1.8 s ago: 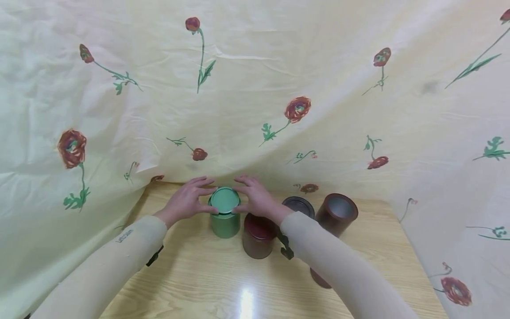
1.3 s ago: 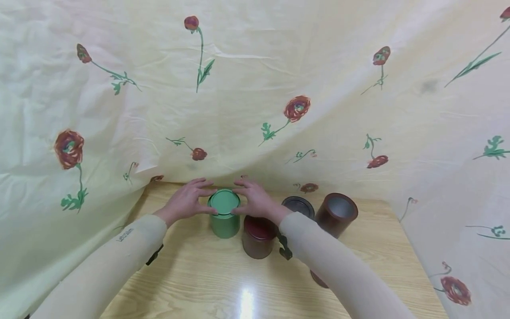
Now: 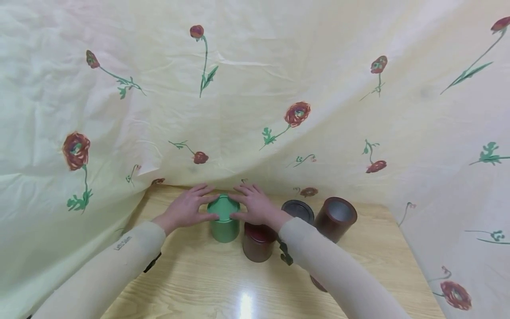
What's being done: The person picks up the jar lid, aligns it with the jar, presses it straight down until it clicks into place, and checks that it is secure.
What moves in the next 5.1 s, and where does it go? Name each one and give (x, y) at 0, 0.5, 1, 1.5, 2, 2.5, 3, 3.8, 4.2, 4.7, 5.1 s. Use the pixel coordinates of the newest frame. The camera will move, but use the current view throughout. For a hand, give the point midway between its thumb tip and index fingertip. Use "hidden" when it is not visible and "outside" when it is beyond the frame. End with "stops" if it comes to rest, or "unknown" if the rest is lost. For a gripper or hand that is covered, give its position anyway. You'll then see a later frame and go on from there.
left hand: (226, 207) (226, 207) (226, 207) (226, 206) (236, 203) (258, 204) (285, 213) (310, 227) (324, 242) (332, 259) (330, 269)
right hand: (237, 206) (237, 206) (236, 207) (238, 206) (254, 206) (275, 211) (297, 221) (329, 233) (341, 241) (350, 255) (350, 263)

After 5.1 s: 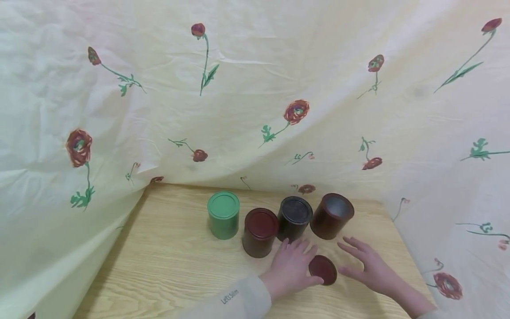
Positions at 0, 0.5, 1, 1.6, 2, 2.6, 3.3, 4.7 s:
dark brown jar lid: (323, 270) (323, 270) (323, 270) (323, 270) (319, 265) (318, 265) (317, 268) (333, 257)
left hand: (329, 264) (327, 267) (323, 268) (320, 269) (322, 269) (323, 268) (322, 273) (336, 258)
right hand: (347, 257) (346, 265) (343, 269) (342, 270) (341, 270) (337, 273) (333, 276) (351, 262)

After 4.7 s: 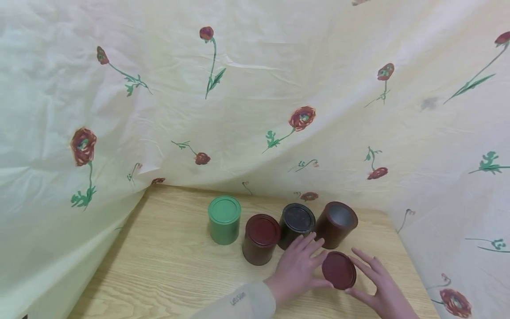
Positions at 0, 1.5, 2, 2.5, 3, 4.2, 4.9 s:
dark brown jar lid: (339, 270) (342, 225) (342, 218) stops
left hand: (339, 269) (343, 224) (344, 217) stops
right hand: (354, 274) (359, 231) (360, 222) (359, 219) stops

